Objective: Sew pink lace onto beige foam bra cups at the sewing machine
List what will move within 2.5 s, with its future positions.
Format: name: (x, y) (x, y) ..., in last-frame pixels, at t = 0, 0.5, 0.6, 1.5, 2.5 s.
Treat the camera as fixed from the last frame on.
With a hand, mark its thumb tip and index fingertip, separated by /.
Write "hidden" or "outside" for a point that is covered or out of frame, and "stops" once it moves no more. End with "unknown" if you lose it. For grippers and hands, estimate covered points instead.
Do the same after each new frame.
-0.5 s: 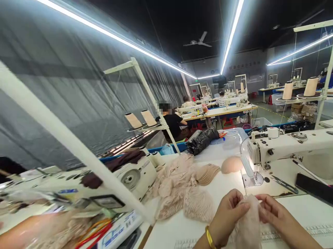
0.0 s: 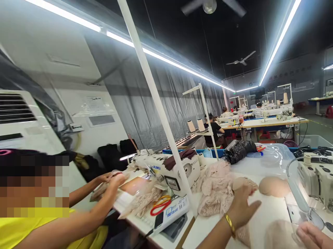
pink lace piece: outside outside outside outside (302, 230)
beige foam bra cup: (246, 185) (247, 187) (253, 189) outside hidden
left hand: (260, 206)/(257, 195) (241, 179)/(243, 179) (247, 183)/(251, 185) (294, 236)/(285, 226) (298, 232)/(295, 235)

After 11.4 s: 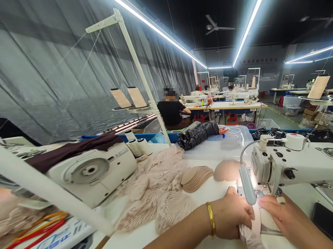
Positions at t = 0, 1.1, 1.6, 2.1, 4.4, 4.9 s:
pink lace piece: (251, 234) (258, 228) (262, 219) (262, 211) (259, 210) (259, 211)
left hand: (248, 235)/(246, 238) (241, 215)/(241, 220) unknown

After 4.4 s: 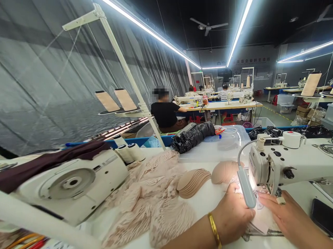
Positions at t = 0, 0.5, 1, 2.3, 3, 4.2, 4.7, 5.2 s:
pink lace piece: (259, 211) (259, 211) (260, 212) (255, 209) (245, 185) hidden hidden hidden
pink lace piece: (172, 220) (172, 220) (172, 220) (172, 220) (172, 220) hidden hidden outside
right hand: (277, 207)/(257, 199) (277, 204)/(261, 198) (274, 201)/(265, 196) (268, 215)/(262, 218) unknown

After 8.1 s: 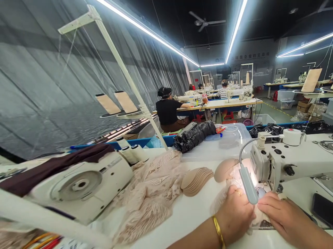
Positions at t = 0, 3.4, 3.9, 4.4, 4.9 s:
pink lace piece: (243, 194) (242, 242) (269, 234) (273, 225) (273, 225)
left hand: (254, 212)/(250, 212) (246, 238)/(256, 231) (255, 248)/(252, 243) (268, 238)/(261, 223) (269, 240)/(264, 221)

